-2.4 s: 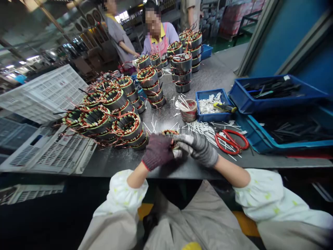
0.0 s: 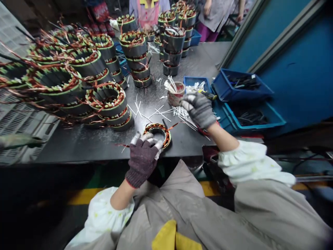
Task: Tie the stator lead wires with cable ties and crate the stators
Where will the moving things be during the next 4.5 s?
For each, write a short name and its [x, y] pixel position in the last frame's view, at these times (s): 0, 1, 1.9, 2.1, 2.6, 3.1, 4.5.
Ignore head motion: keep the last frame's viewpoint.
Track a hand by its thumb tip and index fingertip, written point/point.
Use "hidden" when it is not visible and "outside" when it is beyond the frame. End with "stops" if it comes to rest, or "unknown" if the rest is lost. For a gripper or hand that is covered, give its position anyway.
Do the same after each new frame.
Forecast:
left hand: [158, 148]/[162, 143] [162, 148]/[165, 140] [163, 141]/[161, 132] [162, 142]/[155, 131] [164, 144]/[166, 140] [165, 147]/[168, 141] [166, 149]/[166, 142]

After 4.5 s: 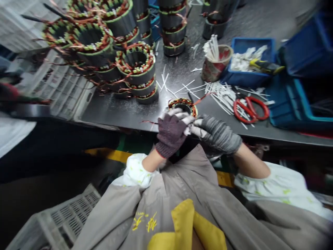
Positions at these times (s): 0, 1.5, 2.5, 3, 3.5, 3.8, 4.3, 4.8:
copper-wound stator: [182, 112] [180, 116] [178, 109] stops
white cable tie: [191, 125] [206, 101] hidden hidden hidden hidden hidden hidden
white cable tie: hidden hidden [203, 122] [188, 118] [189, 119] [186, 118] [188, 118] [200, 125]
left hand: [188, 126]/[190, 118] [179, 130]/[192, 124] [180, 120]/[184, 116] [180, 119]/[183, 115] [182, 116]/[183, 110] [182, 118]/[186, 113] [184, 121]/[188, 114] [186, 119]/[186, 114]
right hand: [194, 127]/[191, 127] [205, 87]/[202, 88] [215, 140]/[212, 139] [195, 136]/[188, 137] [193, 116]/[192, 118] [188, 119]/[188, 120] [188, 117]/[185, 118] [220, 102]/[207, 110]

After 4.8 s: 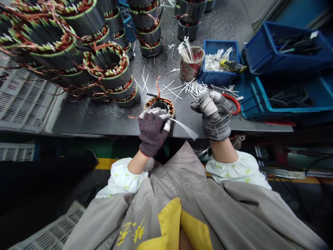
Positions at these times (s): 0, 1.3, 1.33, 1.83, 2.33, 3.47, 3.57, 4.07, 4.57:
copper-wound stator: [159, 111] [158, 116] [159, 115] [157, 119] [157, 112] stops
white cable tie: [182, 126] [186, 114] [188, 111] [184, 100] hidden hidden hidden hidden hidden
white cable tie: hidden hidden hidden hidden [185, 84] [170, 122] stops
left hand: [168, 121]/[168, 117] [156, 127]/[162, 125] [156, 127]/[162, 124] [164, 128]/[167, 125] [163, 124]/[167, 117] unknown
right hand: [194, 104]/[185, 112] [183, 104]/[178, 99] [187, 97]/[181, 92] [186, 48]/[184, 49] [203, 95]/[201, 89] [176, 122]/[173, 122] [173, 122]/[173, 123] [170, 123]/[171, 123] [167, 123]/[170, 124]

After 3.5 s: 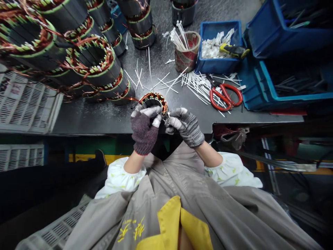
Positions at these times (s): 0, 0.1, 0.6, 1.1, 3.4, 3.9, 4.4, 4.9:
red-handled scissors: [223, 95] [223, 95] [223, 95] [223, 95] [199, 120] [192, 115] [186, 121] [220, 101]
right hand: [168, 119]/[167, 118] [166, 119]/[167, 119] [163, 119]/[165, 119] [160, 119]/[165, 121] [192, 122]/[195, 110] [183, 118]/[192, 107] [182, 129]/[186, 115] [207, 101]/[217, 98]

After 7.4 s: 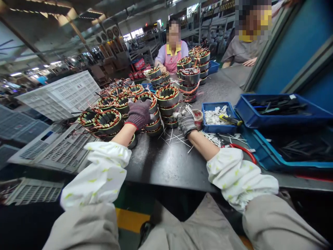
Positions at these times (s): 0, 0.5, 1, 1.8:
copper-wound stator: [168, 97] [168, 97] [177, 96] [160, 123]
stack of copper-wound stators: [148, 115] [152, 101] stops
left hand: [151, 115]/[149, 106] [155, 104]/[153, 94] [185, 101]/[177, 95] [166, 124]/[163, 120]
right hand: [171, 110]/[174, 118] [164, 122]/[168, 128] [194, 130]/[189, 125] [199, 128]/[195, 122]

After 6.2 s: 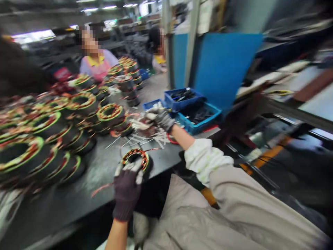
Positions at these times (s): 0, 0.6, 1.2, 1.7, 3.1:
white cable tie: hidden [141, 130] [146, 162] [148, 175] [154, 168]
left hand: [136, 176]/[140, 167] [136, 174]/[137, 167] [138, 174]/[139, 166] [139, 173]/[140, 166] [142, 171]/[143, 166]

